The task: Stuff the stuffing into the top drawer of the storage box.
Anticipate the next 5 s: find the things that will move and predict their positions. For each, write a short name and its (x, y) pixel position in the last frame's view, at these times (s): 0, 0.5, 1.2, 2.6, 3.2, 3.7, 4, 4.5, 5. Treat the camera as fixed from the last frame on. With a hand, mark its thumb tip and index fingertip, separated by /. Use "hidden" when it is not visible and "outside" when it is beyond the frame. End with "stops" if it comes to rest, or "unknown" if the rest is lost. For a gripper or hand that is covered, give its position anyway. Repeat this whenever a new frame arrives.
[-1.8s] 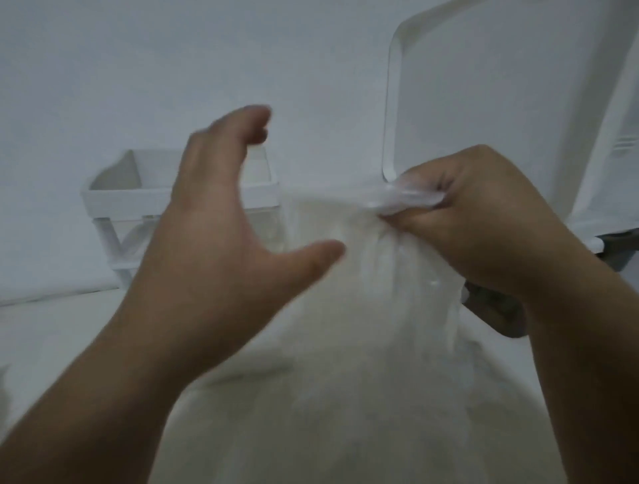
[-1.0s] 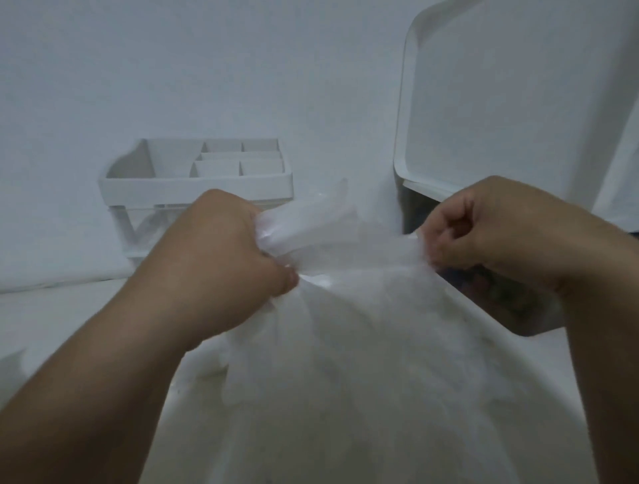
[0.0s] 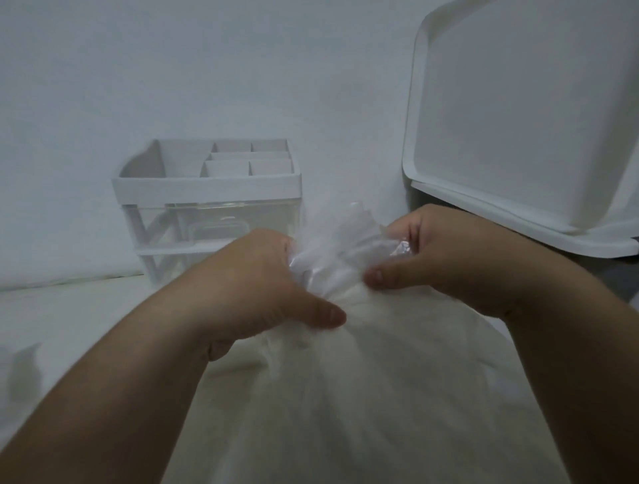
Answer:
bunch of clear plastic gloves: (359, 329) (344, 343) (320, 353) (178, 304) (169, 325) (174, 330) (186, 329) (194, 326) (180, 330)
left hand: (347, 339)/(338, 300) (347, 286)/(327, 298) (316, 263)/(312, 267) (206, 310)/(214, 303) (210, 342)/(239, 308) (188, 337)/(210, 312) (194, 326)/(211, 323) (193, 324)/(200, 333) (151, 336)/(167, 348)
right hand: (361, 285)/(361, 282) (360, 306)/(367, 302) (406, 331)/(371, 298) (232, 321)/(224, 310) (225, 305)/(217, 299) (253, 321)/(235, 309) (248, 319)/(236, 303) (260, 355)/(257, 324) (270, 347)/(255, 325)

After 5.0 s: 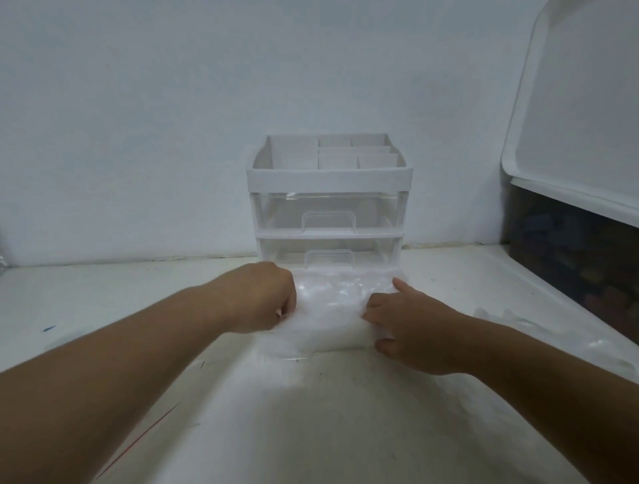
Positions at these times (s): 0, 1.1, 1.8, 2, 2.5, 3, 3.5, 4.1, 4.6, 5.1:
bunch of clear plastic gloves: (332, 304) (374, 303) (372, 298) (369, 303) (343, 302) stops
bunch of clear plastic gloves: (504, 399) (504, 399) (504, 399) (504, 399) (504, 399) (571, 425) (549, 400) (557, 371) (559, 356) (567, 365)
left hand: (266, 311)/(278, 323) (332, 316)/(368, 300) (346, 325)/(367, 304) (337, 326)/(375, 300) (341, 280)/(371, 271) (537, 344)/(500, 394) (499, 338)/(451, 290) (457, 284)/(465, 297) (454, 281)/(463, 289) (474, 293)/(478, 280)
right hand: (371, 334)/(352, 311) (401, 336)/(372, 312) (393, 341)/(347, 313) (397, 341)/(350, 298) (582, 338)/(584, 341) (563, 366)/(546, 331) (568, 355)/(572, 349) (573, 329)/(568, 318) (583, 293)/(549, 306) (568, 306)/(548, 296)

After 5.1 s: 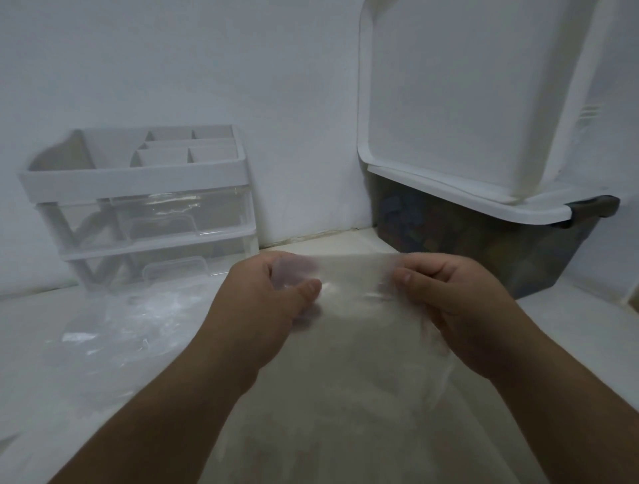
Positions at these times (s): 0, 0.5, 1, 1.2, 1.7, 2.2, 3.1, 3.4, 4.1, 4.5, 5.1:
bunch of clear plastic gloves: (354, 349) (351, 354) (350, 347) (357, 340) (347, 344) (329, 338) (333, 347) (304, 336) (307, 360) (341, 322) (330, 263)
left hand: (314, 283)/(317, 270) (316, 290)/(317, 287) (319, 287)/(323, 286) (327, 330)/(325, 321) (326, 285)/(327, 306) (285, 268)/(283, 292) (298, 280)/(307, 304) (265, 260)/(268, 280) (257, 276)/(267, 287) (320, 272)/(342, 261) (291, 255)/(303, 271)
right hand: (384, 282)/(375, 275) (375, 287)/(367, 296) (379, 307)/(376, 311) (393, 290)/(389, 298) (378, 298)/(369, 300) (395, 263)/(386, 261) (380, 283)/(367, 258) (425, 269)/(420, 275) (398, 296)/(409, 300) (347, 251)/(357, 228) (356, 164)/(350, 172)

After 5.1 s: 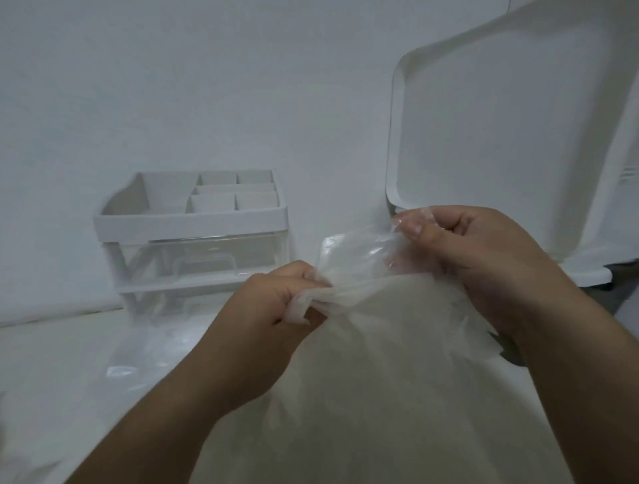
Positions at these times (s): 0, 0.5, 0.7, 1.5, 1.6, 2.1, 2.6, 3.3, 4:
bunch of clear plastic gloves: (374, 329) (350, 308) (341, 349) (341, 349) (341, 349) (341, 344) (342, 347) (344, 336) (356, 328)
left hand: (330, 308)/(341, 326) (281, 290)/(284, 305) (286, 294)/(293, 303) (320, 292)/(324, 296) (326, 294)/(333, 297) (295, 252)/(331, 260) (285, 263)/(303, 270) (273, 252)/(287, 261) (265, 252)/(313, 266)
right hand: (396, 228)/(388, 231) (472, 205)/(468, 183) (434, 370)/(411, 322) (358, 292)/(356, 281) (355, 291)/(357, 285) (369, 277)/(367, 281) (371, 275)/(362, 280) (483, 186)/(468, 239) (430, 210)/(422, 258)

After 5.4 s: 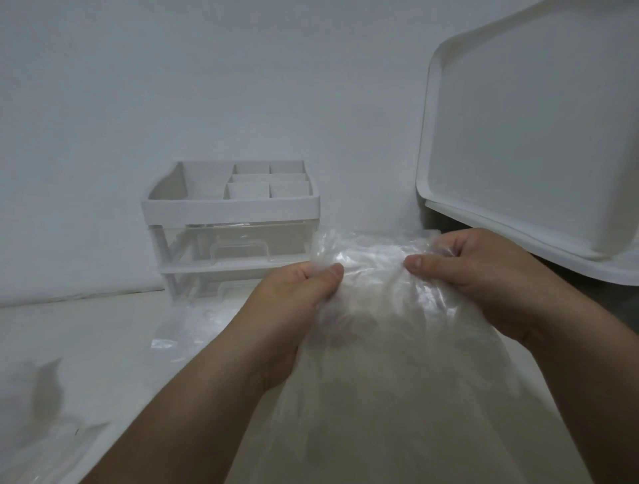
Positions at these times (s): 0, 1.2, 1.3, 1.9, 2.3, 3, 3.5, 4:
bunch of clear plastic gloves: (384, 334) (358, 325) (369, 327) (364, 344) (385, 358) (369, 305) (397, 306) (372, 335)
left hand: (343, 269)/(356, 292) (286, 250)/(290, 276) (297, 251)/(300, 281) (343, 258)/(351, 295) (350, 287)/(355, 308) (290, 251)/(295, 290) (309, 273)/(317, 282) (350, 285)/(351, 283)
right hand: (396, 262)/(429, 285) (426, 249)/(435, 260) (417, 269)/(434, 275) (372, 323)/(386, 337) (359, 310)/(376, 331) (424, 243)/(402, 246) (494, 233)/(469, 242) (388, 261)/(386, 264)

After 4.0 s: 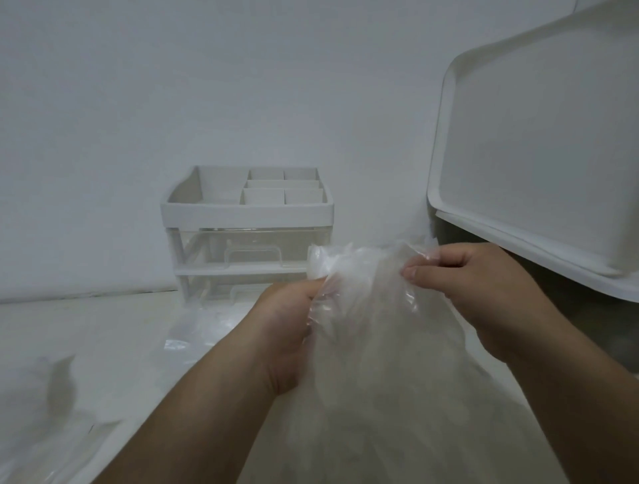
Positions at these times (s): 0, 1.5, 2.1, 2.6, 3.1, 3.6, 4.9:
bunch of clear plastic gloves: (384, 344) (385, 345) (391, 340) (400, 335) (396, 335) (391, 339) (401, 340)
left hand: (365, 294)/(364, 292) (340, 261)/(365, 271) (350, 266)/(382, 269) (352, 254)/(379, 271) (334, 254)/(361, 274) (356, 275)/(364, 283) (367, 354)/(367, 307)
right hand: (402, 271)/(400, 274) (411, 277)/(420, 284) (428, 286)/(410, 291) (422, 269)/(424, 276) (420, 272)/(436, 280) (413, 291)/(415, 257) (432, 273)/(433, 288)

